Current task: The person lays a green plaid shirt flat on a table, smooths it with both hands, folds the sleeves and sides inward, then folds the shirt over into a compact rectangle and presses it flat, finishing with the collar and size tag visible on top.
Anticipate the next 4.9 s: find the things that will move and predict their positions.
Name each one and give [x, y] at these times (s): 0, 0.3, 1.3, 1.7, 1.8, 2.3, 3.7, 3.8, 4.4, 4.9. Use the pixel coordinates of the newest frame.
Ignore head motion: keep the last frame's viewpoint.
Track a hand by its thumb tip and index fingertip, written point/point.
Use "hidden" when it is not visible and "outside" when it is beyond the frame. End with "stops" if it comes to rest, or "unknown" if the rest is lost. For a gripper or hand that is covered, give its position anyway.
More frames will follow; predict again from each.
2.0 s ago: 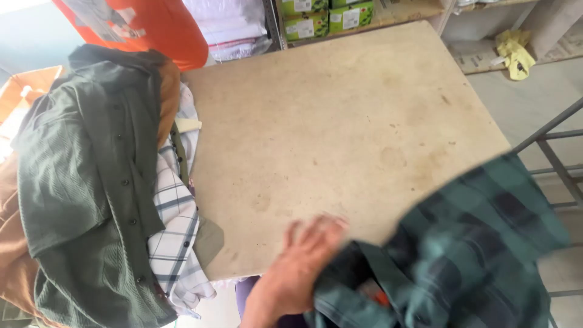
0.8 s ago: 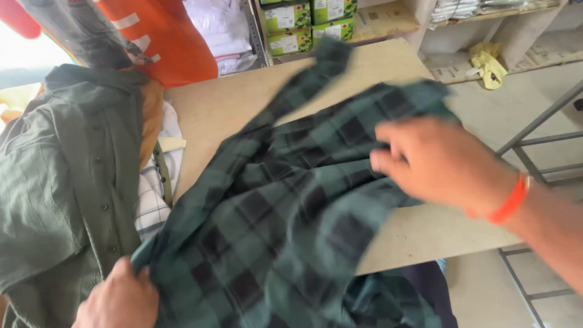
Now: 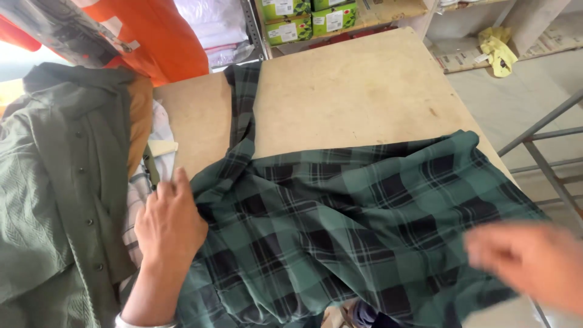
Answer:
green plaid shirt: [351, 228] [357, 226] [342, 178] [328, 171] [319, 160] [328, 172] [334, 181] [332, 174] [334, 174] [318, 171]
left hand: [198, 214]/[181, 170] [220, 175]/[197, 154] [254, 132]/[229, 117] [236, 111]/[217, 95] [238, 111]/[216, 93] [248, 107]/[242, 92] [271, 124]/[267, 100] [269, 124]/[265, 101] [267, 125]/[266, 103] [269, 171]/[256, 135]
right hand: [473, 260]/[469, 246] [455, 141]/[470, 105] [379, 133]/[379, 99] [356, 110]/[365, 73] [350, 137]/[352, 97] [392, 87]/[391, 66] [455, 100]/[457, 103] unknown

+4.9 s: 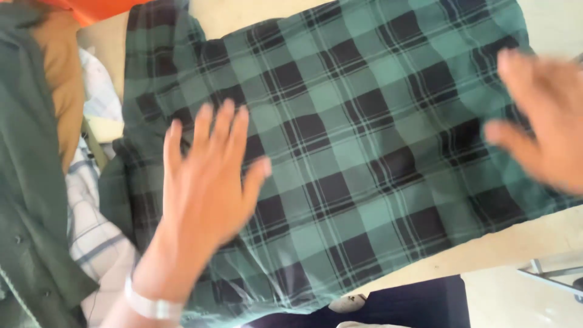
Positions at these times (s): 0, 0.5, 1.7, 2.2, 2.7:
green plaid shirt: [332, 150] [347, 160] [332, 161] [338, 159] [327, 155]
left hand: [262, 157]/[235, 105] [238, 249]/[201, 210] [194, 142]/[158, 120] [186, 139]/[147, 125] [174, 310]/[173, 308]

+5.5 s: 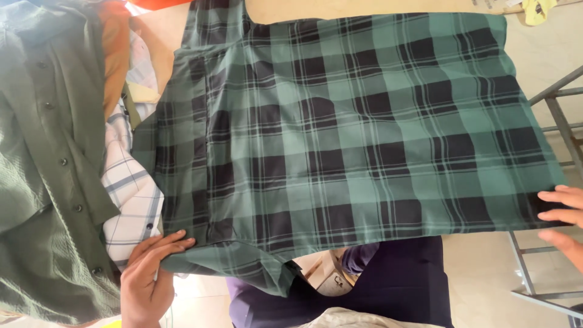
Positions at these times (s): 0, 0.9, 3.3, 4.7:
green plaid shirt: [332, 137] [335, 138] [337, 136] [334, 118]
left hand: [167, 256]/[178, 250] [288, 125]/[285, 95] [241, 72]/[225, 47] [193, 269]/[206, 254]
right hand: [553, 223]/[551, 212] [325, 138]/[311, 99] [439, 127]/[457, 68] [530, 211]/[537, 197]

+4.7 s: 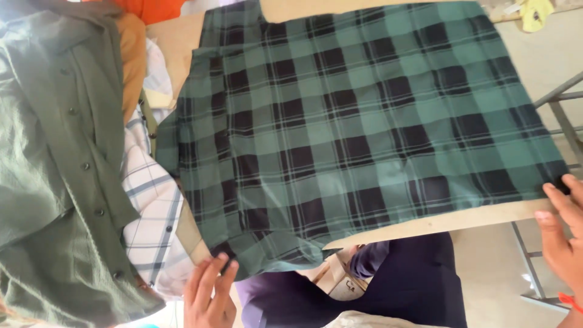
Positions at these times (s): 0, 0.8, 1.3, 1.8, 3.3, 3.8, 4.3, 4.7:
green plaid shirt: [346, 128] [351, 140] [353, 150] [357, 119] [354, 94] [354, 94] [338, 102] [343, 96]
left hand: [217, 280]/[229, 265] [196, 274]/[204, 264] [183, 282]/[188, 273] [168, 149]/[175, 148] [333, 146]/[338, 109] [330, 145]/[335, 110] [273, 124]/[269, 81] [258, 129]/[256, 105]
right hand: [545, 210]/[550, 196] [570, 215]/[560, 206] unknown

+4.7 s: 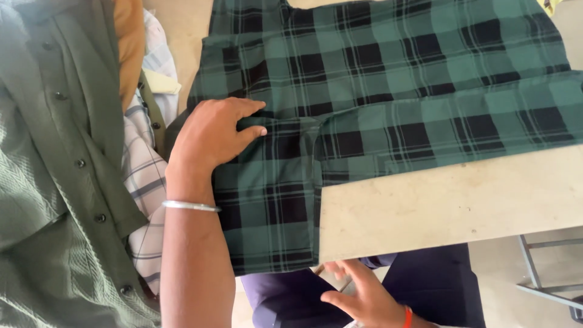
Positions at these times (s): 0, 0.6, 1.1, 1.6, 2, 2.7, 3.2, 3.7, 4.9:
green plaid shirt: [360, 96] [364, 99] [367, 91] [363, 98] [368, 96] [365, 94] [363, 90] [364, 94] [377, 83]
left hand: [262, 131]/[260, 103] [260, 123]/[257, 117] [262, 139]/[259, 118] [260, 138]/[258, 123] [262, 133]/[259, 120] [269, 126]/[260, 116] [264, 127]/[261, 120] [266, 129]/[263, 126] [279, 120]/[276, 99]
right hand: [326, 299]/[329, 274] [310, 264]/[309, 256] [363, 314]/[357, 305] [430, 319]/[420, 293] [377, 300]/[374, 255] [322, 271]/[328, 267] [320, 267]/[335, 278] [387, 248]/[387, 238] unknown

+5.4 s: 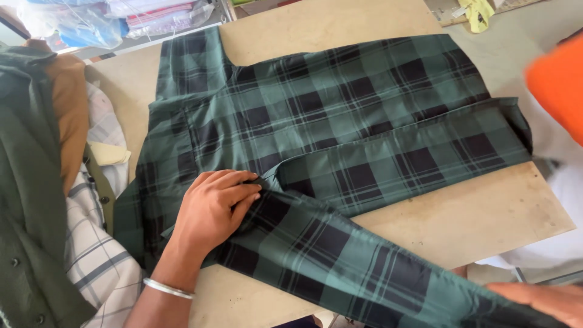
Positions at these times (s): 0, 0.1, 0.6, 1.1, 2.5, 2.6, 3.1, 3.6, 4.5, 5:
green plaid shirt: [314, 141] [316, 143] [316, 159] [323, 147] [330, 162] [330, 155] [341, 152] [333, 154] [331, 149] [339, 166]
left hand: [256, 198]/[258, 185] [254, 193]/[255, 187] [240, 178]/[238, 178] [252, 182]/[233, 151] [232, 209]/[226, 170] [235, 187]/[231, 149] [217, 166]/[183, 124] [207, 156]/[179, 118] [187, 149]/[160, 117] [221, 166]/[198, 132]
right hand: outside/[482, 298] [498, 306]/[495, 280] unknown

